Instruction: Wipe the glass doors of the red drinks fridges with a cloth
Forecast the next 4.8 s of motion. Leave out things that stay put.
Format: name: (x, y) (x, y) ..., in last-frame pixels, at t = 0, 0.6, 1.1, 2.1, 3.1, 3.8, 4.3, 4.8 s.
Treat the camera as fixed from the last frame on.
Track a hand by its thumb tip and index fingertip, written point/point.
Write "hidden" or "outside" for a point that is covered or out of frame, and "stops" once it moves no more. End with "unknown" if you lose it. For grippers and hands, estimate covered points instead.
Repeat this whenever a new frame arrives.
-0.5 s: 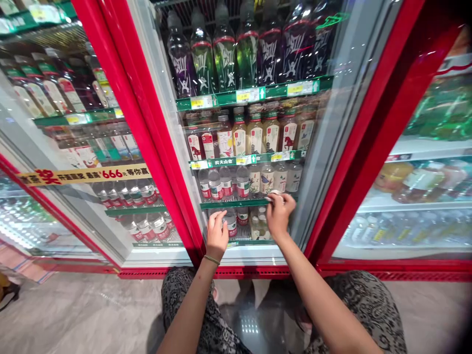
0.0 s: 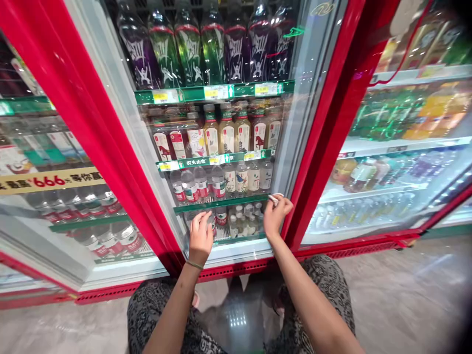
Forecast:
white cleaning cloth: (275, 199) (289, 199) (254, 203) (249, 203) (180, 216) (279, 200) (279, 205) (264, 213)
left hand: (208, 225)/(209, 213) (216, 222)/(217, 211) (188, 226)/(188, 214) (184, 226)/(187, 214) (144, 239)/(148, 225) (227, 220)/(234, 208) (238, 214)/(245, 202) (240, 215)/(246, 204)
right hand: (269, 204)/(269, 196) (284, 202)/(288, 192) (243, 212)/(240, 204) (236, 210)/(231, 205) (171, 226)/(163, 222) (269, 209)/(273, 196) (277, 209)/(278, 202) (265, 221)/(260, 215)

